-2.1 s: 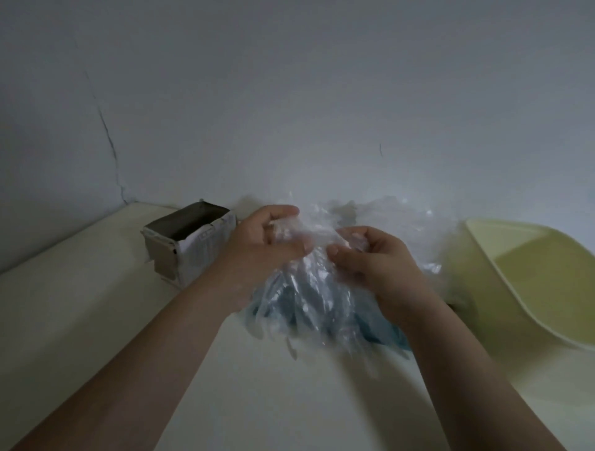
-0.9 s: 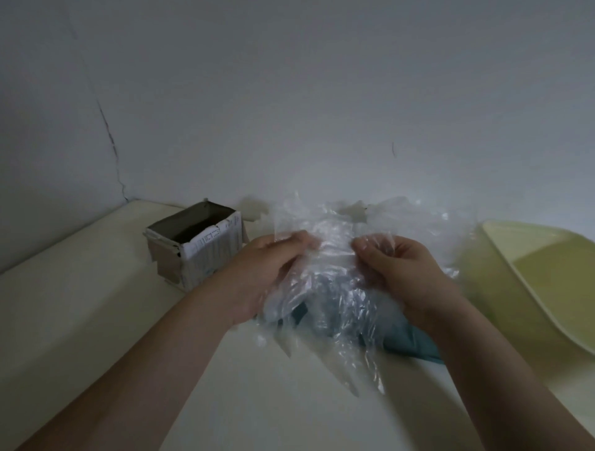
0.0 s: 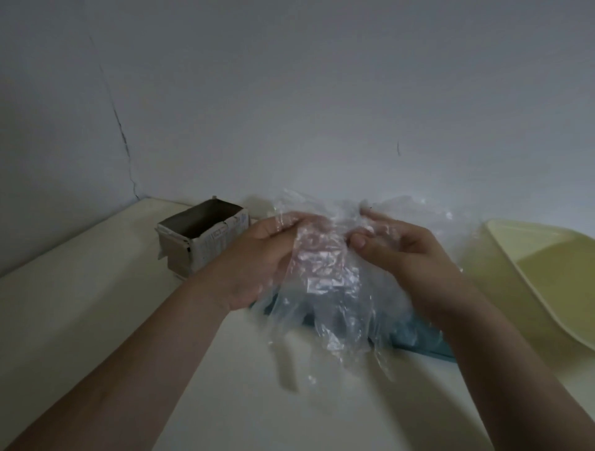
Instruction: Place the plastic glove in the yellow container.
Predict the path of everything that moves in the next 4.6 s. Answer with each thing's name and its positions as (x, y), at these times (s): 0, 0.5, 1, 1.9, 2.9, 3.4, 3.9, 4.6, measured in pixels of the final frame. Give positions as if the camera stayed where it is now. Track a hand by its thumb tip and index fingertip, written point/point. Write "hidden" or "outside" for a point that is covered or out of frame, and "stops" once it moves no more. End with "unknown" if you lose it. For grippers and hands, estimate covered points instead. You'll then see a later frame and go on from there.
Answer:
clear plastic glove: (327, 279) (351, 271) (381, 242) (486, 238) (566, 313) hidden hidden hidden
left hand: (311, 226)/(328, 225) (335, 266)/(335, 278) (275, 263)/(281, 261) (420, 156)/(440, 170) (523, 196)/(509, 172) (425, 263)/(432, 248) (356, 278)/(360, 262) (304, 285)/(304, 285)
right hand: (354, 240)/(348, 241) (381, 221)/(379, 220) (446, 185)/(434, 182) outside (521, 278)/(508, 256) (514, 273)/(509, 264) (394, 283)/(401, 241) (343, 276)/(335, 269)

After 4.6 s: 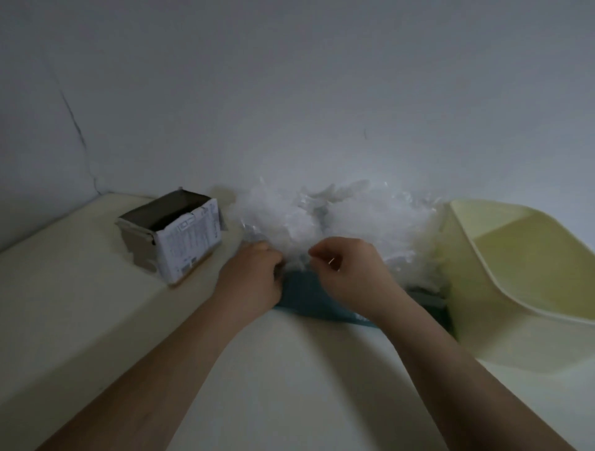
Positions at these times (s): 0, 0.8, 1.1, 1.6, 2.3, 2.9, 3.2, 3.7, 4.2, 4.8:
clear plastic glove: (288, 256) (311, 248) (300, 256) (294, 291) (309, 252) (309, 261) (312, 248) (313, 264) (312, 244) (323, 281)
left hand: (279, 272)/(280, 273) (279, 189)/(290, 206) (296, 232)/(291, 227) (302, 260)/(314, 244) (310, 222)/(297, 231) (298, 218)/(272, 236) (255, 194)/(256, 215) (287, 224)/(286, 220) (245, 184)/(254, 188) (304, 232)/(308, 216)
right hand: (317, 261)/(308, 254) (339, 222)/(340, 228) (324, 241)/(324, 228) (296, 277)/(292, 227) (319, 228)/(313, 231) (343, 222)/(341, 237) (355, 217)/(353, 222) (347, 213)/(337, 215) (378, 239)/(368, 251) (367, 248)/(358, 252)

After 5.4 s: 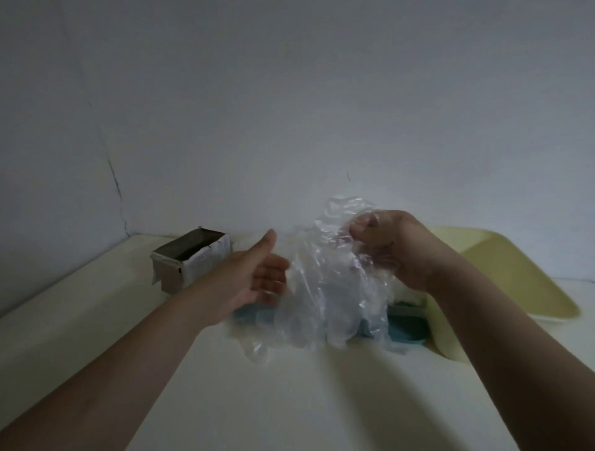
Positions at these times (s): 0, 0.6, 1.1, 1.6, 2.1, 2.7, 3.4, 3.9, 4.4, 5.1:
clear plastic glove: (335, 279) (400, 236) (429, 223) (484, 269) (457, 295) hidden hidden hidden hidden hidden
clear plastic glove: hidden hidden (348, 300) (348, 300) (348, 300) (319, 330) (328, 292) (313, 311) (304, 349) (315, 307)
left hand: (286, 233)/(290, 270) (344, 204)/(353, 206) (432, 174)/(446, 180) (478, 237)/(467, 227) (422, 221)/(425, 213) (339, 333)/(329, 314) (322, 277)/(328, 270) (294, 244)/(299, 260) (319, 341)/(316, 322) (314, 281)/(310, 288)
right hand: (353, 233)/(345, 237) (478, 210)/(472, 211) (475, 257)/(471, 252) (497, 233)/(484, 222) (440, 296)/(436, 280) (354, 275)/(345, 276) (349, 282)/(341, 282) (347, 303)/(351, 296) (341, 311)/(343, 304) (362, 278)/(319, 291)

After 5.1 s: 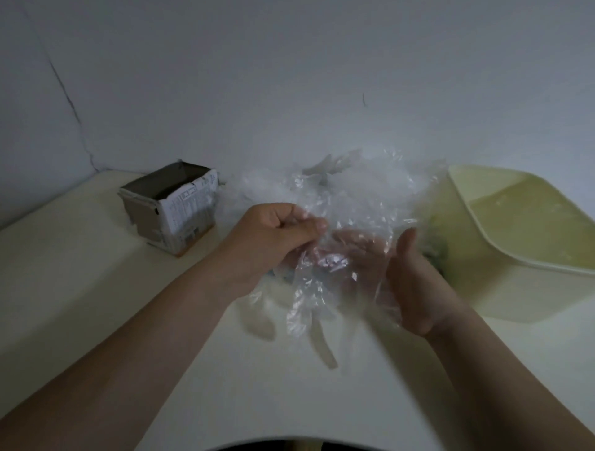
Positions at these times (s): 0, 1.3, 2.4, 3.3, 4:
clear plastic glove: (335, 260) (322, 306) (305, 225) (335, 236) (357, 205)
left hand: (323, 226)/(319, 235) (258, 236)/(262, 237) (310, 190)/(326, 164) (315, 165)/(313, 152) (328, 181)/(333, 179)
right hand: (389, 225)/(329, 238) (350, 261)/(344, 267) (307, 215)/(305, 220) (346, 213)/(342, 222) (374, 171)/(366, 183)

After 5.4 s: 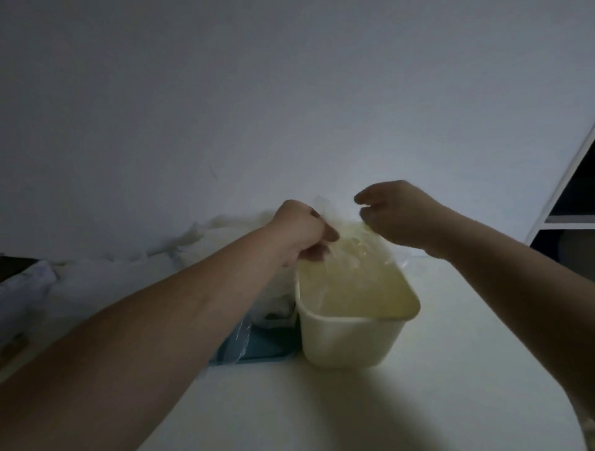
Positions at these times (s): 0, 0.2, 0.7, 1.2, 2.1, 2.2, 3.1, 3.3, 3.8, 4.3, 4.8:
clear plastic glove: (344, 260) (347, 282) (340, 301) (335, 288) hidden hidden hidden hidden hidden hidden hidden
clear plastic glove: hidden hidden hidden (218, 316) (185, 329) (171, 332) (138, 277) (157, 287) (141, 290) (136, 304) (184, 263)
left hand: (340, 238)/(330, 234) (325, 244)/(319, 235) (266, 236)/(266, 236) (207, 311)/(212, 297) (179, 308)/(185, 308) (172, 295)/(172, 302) (140, 276)/(156, 268) (149, 296)/(153, 268) (105, 270)/(122, 264) (104, 268)/(128, 265) (133, 315)/(133, 318)
right hand: (367, 213)/(355, 200) (327, 263)/(322, 243) (309, 299)/(310, 282) (218, 279)/(210, 246) (165, 279)/(176, 280) (157, 300)/(165, 292) (140, 278)/(143, 269) (148, 274)/(171, 267) (181, 259)/(196, 252) (176, 232)/(162, 279) (217, 226)/(205, 233)

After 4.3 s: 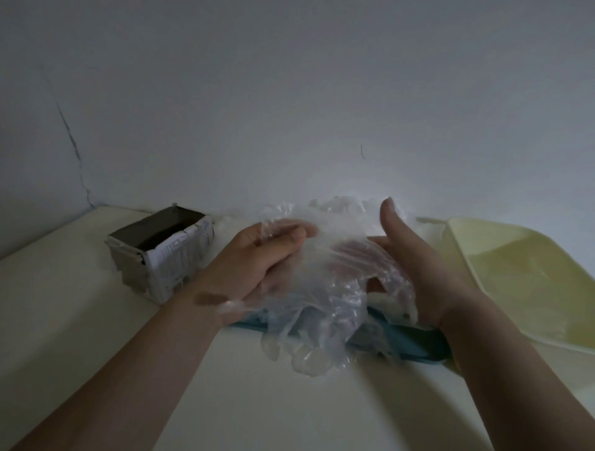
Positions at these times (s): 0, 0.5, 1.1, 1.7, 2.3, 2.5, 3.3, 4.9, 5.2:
clear plastic glove: (321, 274) (357, 241) (337, 225) (367, 237) (378, 228) (382, 228) (334, 302) (351, 294) (391, 276)
clear plastic glove: (321, 346) (321, 346) (321, 346) (321, 346) (356, 335) (350, 335) (288, 307) (322, 307) (358, 289)
left hand: (300, 234)/(316, 234) (309, 284)/(298, 285) (339, 268)/(333, 266) (342, 268)/(339, 263) (369, 349)/(361, 307) (344, 340)/(360, 342) (275, 233)/(279, 232) (334, 211)/(325, 213) (356, 213)/(375, 205)
right hand: (375, 210)/(334, 254) (396, 209)/(376, 214) (381, 211)/(362, 214) (396, 207)/(378, 211) (410, 198)/(393, 202) (421, 196)/(403, 199) (347, 266)/(330, 268) (371, 262)/(361, 269) (431, 227)/(418, 243)

